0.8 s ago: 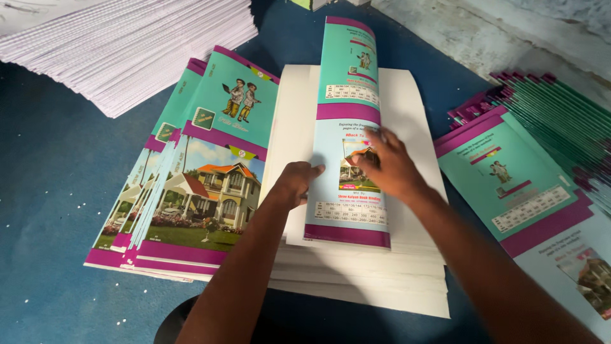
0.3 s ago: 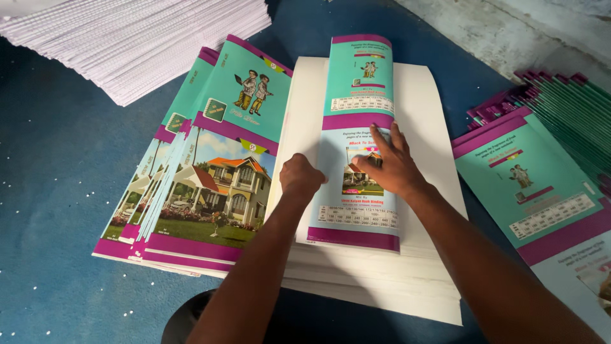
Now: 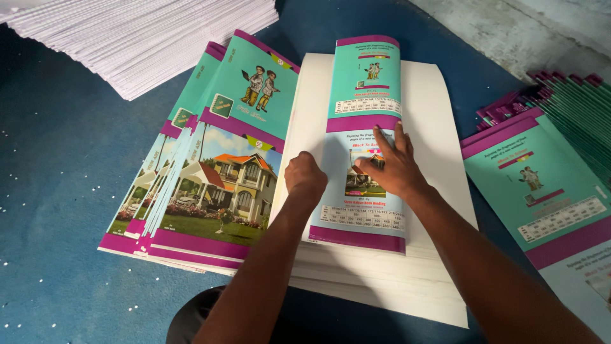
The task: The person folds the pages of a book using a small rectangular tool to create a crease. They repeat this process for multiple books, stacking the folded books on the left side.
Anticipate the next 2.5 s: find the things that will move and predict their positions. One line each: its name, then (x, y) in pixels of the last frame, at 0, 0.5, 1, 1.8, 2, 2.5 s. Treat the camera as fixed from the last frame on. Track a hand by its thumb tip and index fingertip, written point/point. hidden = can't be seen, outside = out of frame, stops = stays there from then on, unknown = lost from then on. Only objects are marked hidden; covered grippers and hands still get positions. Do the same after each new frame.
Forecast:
left hand: (315, 175)/(311, 169) (313, 176)/(309, 169) (324, 174)/(320, 166) (354, 196)/(345, 179) (356, 196)/(342, 166) (357, 193)/(344, 158)
right hand: (356, 164)/(377, 129) (351, 166)/(373, 131) (348, 174)/(368, 139) (351, 176)/(365, 142) (360, 181)/(372, 149) (464, 194)/(458, 187)

